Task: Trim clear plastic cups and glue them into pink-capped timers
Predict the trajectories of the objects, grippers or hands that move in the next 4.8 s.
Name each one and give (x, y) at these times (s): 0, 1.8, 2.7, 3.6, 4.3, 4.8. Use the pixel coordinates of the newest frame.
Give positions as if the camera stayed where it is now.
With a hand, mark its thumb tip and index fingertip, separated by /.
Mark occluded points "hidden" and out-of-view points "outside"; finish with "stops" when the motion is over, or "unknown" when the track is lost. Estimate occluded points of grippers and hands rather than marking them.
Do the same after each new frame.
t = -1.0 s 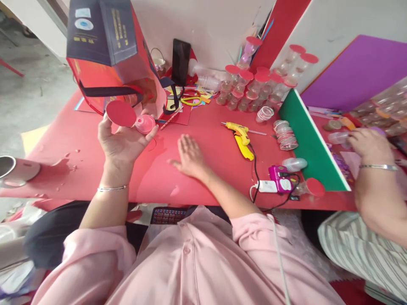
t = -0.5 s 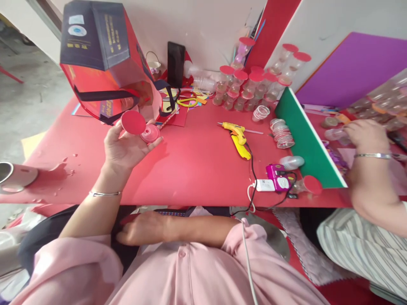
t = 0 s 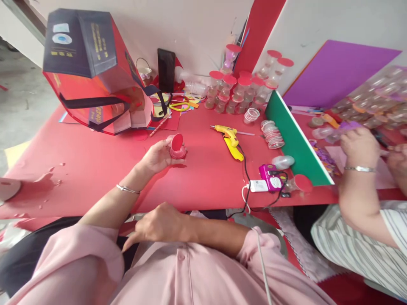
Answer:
clear plastic cup with pink cap: (175, 143) (167, 146) stops
left hand: (170, 140)/(178, 140) (197, 165)/(193, 148) (150, 149)/(153, 158) (188, 153)/(189, 145) (222, 160)/(220, 161) (206, 163)/(211, 162)
right hand: (125, 247)/(144, 234) (205, 171)/(197, 146) unknown

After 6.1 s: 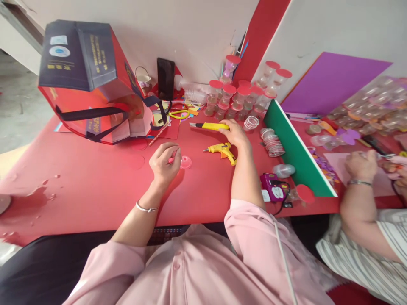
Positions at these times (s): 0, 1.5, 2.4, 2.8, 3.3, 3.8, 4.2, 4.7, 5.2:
yellow utility knife: (211, 126) (205, 169) (209, 170) (209, 171) (204, 174) (211, 172) (208, 171) (208, 172) (213, 154)
left hand: (177, 150)/(180, 150) (184, 158)/(188, 162) (182, 155)/(183, 157) (182, 157)/(186, 155) (186, 154)/(184, 160) (186, 155)/(185, 159) (186, 158)/(187, 159) (183, 160)/(187, 159) (180, 163)/(181, 164)
right hand: (222, 130)/(221, 124) (206, 177)/(210, 165) (209, 177)/(211, 165) (208, 177)/(211, 166) (206, 181)/(206, 169) (210, 179)/(212, 167) (210, 178)/(211, 167) (210, 178)/(210, 167) (213, 162)/(216, 151)

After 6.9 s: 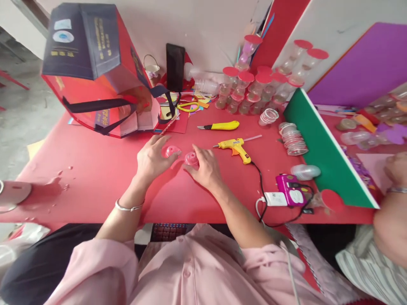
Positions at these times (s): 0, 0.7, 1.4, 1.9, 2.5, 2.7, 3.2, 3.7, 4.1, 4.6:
clear plastic cup with pink cap: (170, 152) (181, 154) (176, 152) (173, 148) (169, 148) (167, 144) (166, 146) (164, 149) (165, 149) (174, 152)
clear plastic cup with pink cap: (191, 158) (200, 151) (198, 152) (189, 157) stops
left hand: (176, 151)/(171, 138) (173, 150)/(178, 147) (169, 145)/(173, 148) (164, 145)/(166, 145) (161, 147)/(164, 144) (160, 147)/(162, 142) (159, 148)/(160, 142) (155, 144)/(162, 142) (159, 144)/(164, 141) (179, 154)/(175, 144)
right hand: (184, 163)/(190, 144) (205, 147)/(201, 144) (197, 155)/(202, 143) (188, 161)/(187, 148) (192, 160)/(196, 169) (196, 158)/(193, 155) (204, 154)/(201, 156) (202, 154)/(199, 154) (205, 153)/(202, 153) (192, 161)/(192, 152)

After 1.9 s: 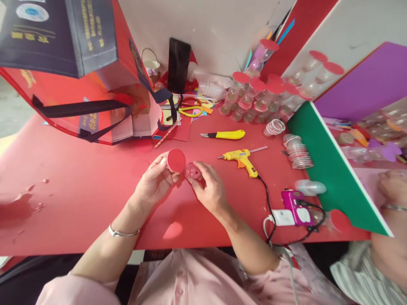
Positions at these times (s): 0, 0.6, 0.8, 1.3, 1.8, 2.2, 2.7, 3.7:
clear plastic cup with pink cap: (175, 161) (170, 160) (169, 156) (167, 158) (165, 162) (166, 162) (174, 162) (179, 169)
left hand: (168, 162)/(169, 160) (165, 165)/(166, 159) (163, 165)/(164, 156) (162, 166)/(162, 156) (157, 161)/(165, 157) (162, 161)/(167, 156) (181, 167)/(177, 156) (185, 173)/(185, 162)
right hand: (192, 177)/(192, 162) (200, 180)/(201, 187) (204, 176)/(199, 172) (213, 172)/(208, 173) (210, 172)/(206, 170) (213, 171)/(209, 168) (197, 179)/(198, 168) (192, 180)/(193, 164)

